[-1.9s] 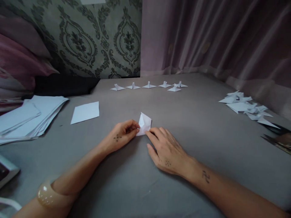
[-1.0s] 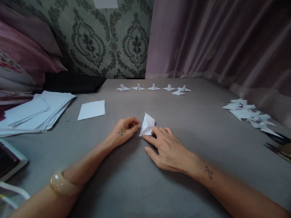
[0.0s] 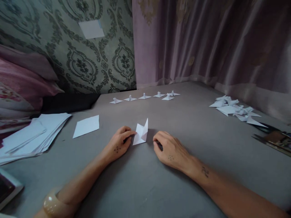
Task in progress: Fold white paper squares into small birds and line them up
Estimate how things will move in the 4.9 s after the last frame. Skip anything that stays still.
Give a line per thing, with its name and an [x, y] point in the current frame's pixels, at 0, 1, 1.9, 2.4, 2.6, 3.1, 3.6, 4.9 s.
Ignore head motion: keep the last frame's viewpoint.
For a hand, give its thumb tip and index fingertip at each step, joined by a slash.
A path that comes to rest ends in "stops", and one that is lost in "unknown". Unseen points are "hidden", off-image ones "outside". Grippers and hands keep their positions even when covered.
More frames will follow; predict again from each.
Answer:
left hand: [130, 137]/[137, 134] [132, 137]/[137, 135] [142, 143]/[142, 145] [145, 137]/[143, 142] [146, 137]/[144, 140] stops
right hand: [157, 142]/[154, 144] [153, 138]/[143, 130] [153, 145]/[151, 147] [154, 140]/[152, 143] [153, 140]/[152, 142] [163, 143]/[155, 144] [162, 152]/[153, 147] [157, 147]/[149, 148]

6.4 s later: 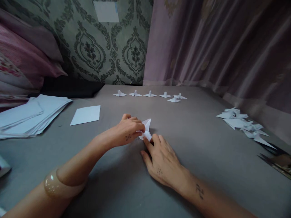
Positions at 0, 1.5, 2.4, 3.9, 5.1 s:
partly folded white paper bird: [146, 130] [142, 131] [144, 131] [141, 134] [150, 130]
left hand: [142, 132]/[143, 135] [136, 142]/[140, 142] [137, 141]/[137, 142] [131, 136]/[134, 133] [142, 145]/[148, 141]
right hand: [144, 152]/[143, 140] [148, 143]/[146, 145] [143, 139]/[146, 144] [147, 137]/[146, 135] [159, 144]/[151, 141]

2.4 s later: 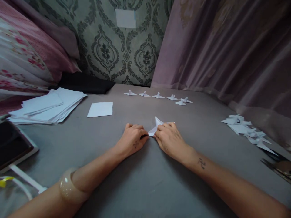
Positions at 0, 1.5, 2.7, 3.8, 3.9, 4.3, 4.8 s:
left hand: [148, 137]/[148, 137] [143, 132]/[145, 130] [154, 140]/[158, 137] [152, 140]/[149, 141] [152, 139]/[148, 139] [154, 131]/[152, 135] [153, 132]/[153, 128]
right hand: [155, 135]/[157, 140] [158, 134]/[157, 132] [169, 140]/[162, 138] [163, 148]/[160, 140] [162, 147]/[160, 138] [164, 146]/[159, 138] [162, 146]/[158, 134]

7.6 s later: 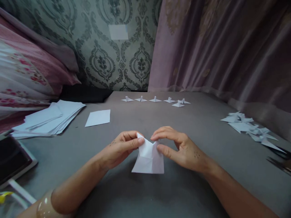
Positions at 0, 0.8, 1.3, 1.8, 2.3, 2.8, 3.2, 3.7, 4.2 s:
partly folded white paper bird: [149, 156] [156, 174] [151, 147] [147, 151] [146, 155] [147, 150] [146, 150] [145, 150] [153, 158]
left hand: [144, 139]/[146, 145] [153, 165]/[154, 165] [148, 143]/[148, 144] [148, 142]/[151, 144] [141, 131]/[147, 140] [148, 142]/[147, 145] [147, 140]/[146, 144] [149, 140]/[147, 145] [153, 147]/[150, 149]
right hand: [158, 148]/[151, 143] [157, 159]/[156, 155] [154, 142]/[151, 144] [153, 144]/[148, 145] [156, 143]/[155, 149] [156, 140]/[155, 146] [156, 141]/[156, 148] [155, 142]/[155, 148] [157, 147]/[160, 151]

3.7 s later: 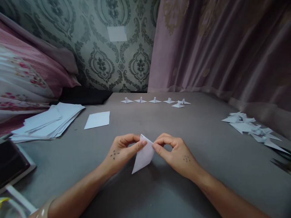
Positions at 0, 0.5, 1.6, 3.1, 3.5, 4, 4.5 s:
partly folded white paper bird: [144, 153] [152, 162] [155, 155] [152, 134] [150, 133] [149, 119] [153, 122]
left hand: [148, 143]/[146, 147] [151, 150]/[149, 152] [144, 140]/[146, 143] [146, 138]/[145, 127] [143, 134]/[141, 124] [144, 115]/[142, 114] [145, 115]/[143, 112]
right hand: [154, 144]/[154, 151] [156, 150]/[159, 154] [161, 132]/[157, 140] [156, 138]/[158, 128] [155, 138]/[156, 128] [153, 121]/[153, 116] [157, 122]/[158, 116]

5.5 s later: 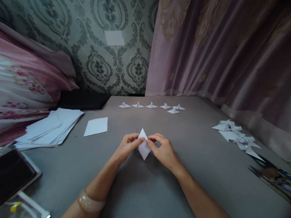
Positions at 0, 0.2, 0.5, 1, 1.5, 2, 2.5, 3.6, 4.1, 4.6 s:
partly folded white paper bird: [144, 145] [142, 147] [139, 146] [140, 142] [144, 133] [145, 133] [145, 134] [147, 135] stops
left hand: [146, 138]/[148, 140] [146, 138]/[147, 143] [144, 135]/[144, 140] [131, 126]/[137, 125] [141, 136]/[141, 128] [142, 136]/[145, 133] [143, 136]/[146, 134] [144, 137]/[146, 136] stops
right hand: [147, 141]/[146, 140] [147, 142]/[145, 144] [145, 144]/[146, 141] [149, 140]/[147, 137] [154, 135]/[154, 131] [151, 138]/[148, 134] [150, 138]/[147, 134] [150, 138]/[147, 137] stops

